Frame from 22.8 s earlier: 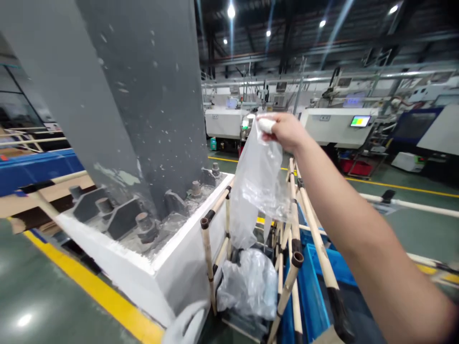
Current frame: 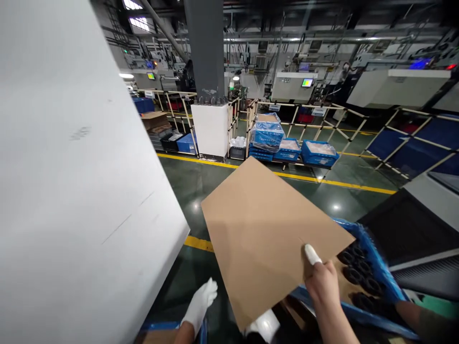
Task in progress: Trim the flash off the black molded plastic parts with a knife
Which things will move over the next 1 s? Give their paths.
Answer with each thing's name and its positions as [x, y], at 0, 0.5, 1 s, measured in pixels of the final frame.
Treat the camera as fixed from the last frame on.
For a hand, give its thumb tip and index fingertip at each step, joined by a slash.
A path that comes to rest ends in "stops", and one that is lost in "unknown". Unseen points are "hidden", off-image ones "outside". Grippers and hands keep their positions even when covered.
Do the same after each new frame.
brown cardboard sheet: [267, 234] [243, 162] hidden
left hand: [217, 274]/[221, 278] [223, 168]/[226, 172] unknown
right hand: [310, 253]/[310, 254] [250, 158]/[253, 157] unknown

